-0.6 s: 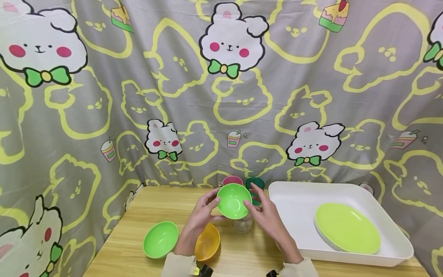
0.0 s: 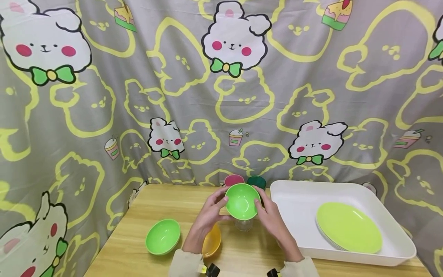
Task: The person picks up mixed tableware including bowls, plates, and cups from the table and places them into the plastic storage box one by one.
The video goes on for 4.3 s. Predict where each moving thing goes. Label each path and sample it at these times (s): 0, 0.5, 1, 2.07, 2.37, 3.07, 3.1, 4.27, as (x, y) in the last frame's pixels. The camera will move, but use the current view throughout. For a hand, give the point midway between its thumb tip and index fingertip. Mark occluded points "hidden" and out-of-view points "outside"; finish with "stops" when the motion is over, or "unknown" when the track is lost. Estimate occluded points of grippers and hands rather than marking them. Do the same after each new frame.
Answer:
green plastic bowl: (242, 202) (244, 203) (269, 195) (299, 201) (297, 200) (295, 201) (295, 201) (299, 203)
green plastic bowl: (163, 237) (163, 237) (163, 237) (163, 237) (163, 237) (164, 225) (164, 224) (168, 200)
left hand: (230, 194) (227, 196) (196, 198) (170, 222) (167, 222) (162, 214) (161, 213) (158, 196)
right hand: (254, 193) (258, 191) (282, 182) (313, 191) (311, 196) (311, 199) (311, 199) (307, 183)

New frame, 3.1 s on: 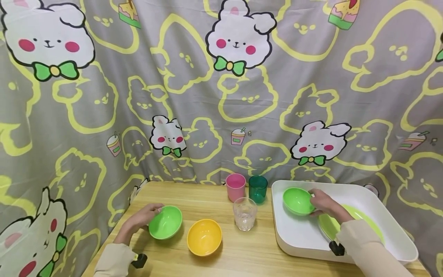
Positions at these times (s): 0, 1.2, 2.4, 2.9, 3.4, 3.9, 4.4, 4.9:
green plastic bowl: (298, 202) (313, 211) stops
green plastic bowl: (165, 222) (170, 198) (193, 188) (206, 190) (217, 194) (230, 200) (237, 202) (240, 203)
left hand: (162, 211) (159, 194) (181, 183) (195, 184) (206, 187) (219, 192) (226, 192) (228, 193)
right hand: (313, 200) (309, 183) (287, 179) (276, 182) (264, 185) (255, 190) (249, 193) (252, 193)

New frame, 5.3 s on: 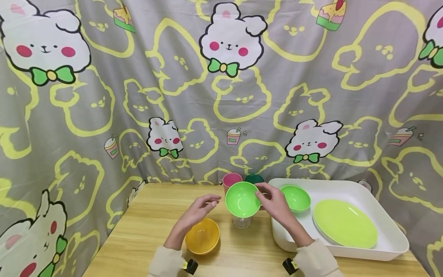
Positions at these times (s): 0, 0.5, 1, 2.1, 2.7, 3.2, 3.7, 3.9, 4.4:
green plastic bowl: (243, 200) (259, 193) (282, 189) (291, 196) stops
yellow plastic bowl: (203, 237) (203, 237) (203, 237) (197, 233) (187, 217) (179, 201) (185, 196) (189, 195) (197, 195)
left hand: (219, 202) (208, 219) (205, 225) (195, 220) (179, 209) (169, 198) (174, 194) (178, 192) (188, 190)
right hand: (255, 190) (272, 181) (294, 177) (307, 188) (306, 181) (303, 175) (292, 176) (288, 175) (281, 176)

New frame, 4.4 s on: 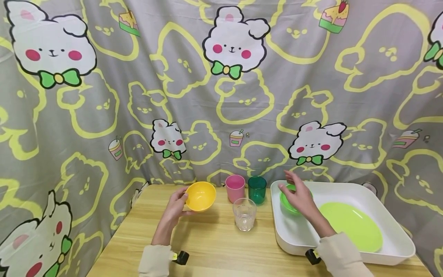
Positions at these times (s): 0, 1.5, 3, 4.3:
yellow plastic bowl: (200, 196) (239, 201) (292, 188) (294, 193)
left hand: (191, 192) (228, 191) (247, 204) (245, 210)
right hand: (284, 178) (254, 190) (306, 177) (313, 184)

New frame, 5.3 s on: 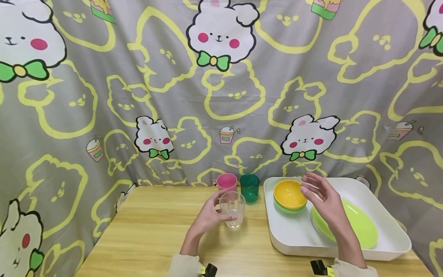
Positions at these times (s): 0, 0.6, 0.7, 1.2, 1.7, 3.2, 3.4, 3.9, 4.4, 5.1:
clear cup: (233, 209) (236, 197) (237, 195) (248, 197) (258, 197) (298, 209) (298, 214) (293, 221) (292, 223) (291, 227)
left hand: (234, 204) (234, 192) (235, 191) (245, 193) (253, 194) (225, 184) (225, 184) (226, 185) (224, 185) (220, 182)
right hand: (307, 180) (280, 188) (275, 189) (263, 195) (261, 197) (298, 208) (297, 214) (292, 222) (294, 225) (295, 205)

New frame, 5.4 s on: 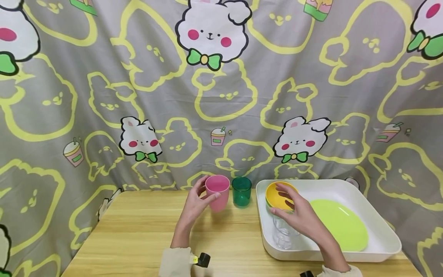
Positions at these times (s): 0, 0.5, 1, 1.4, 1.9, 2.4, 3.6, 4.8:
pink cup: (218, 192) (220, 191) (227, 192) (231, 194) (238, 195) (263, 193) (293, 217) (290, 220)
left hand: (213, 185) (215, 184) (222, 186) (226, 188) (232, 189) (235, 188) (241, 187) (237, 188)
right hand: (273, 198) (256, 188) (240, 188) (234, 191) (239, 191) (266, 191) (296, 214) (295, 205)

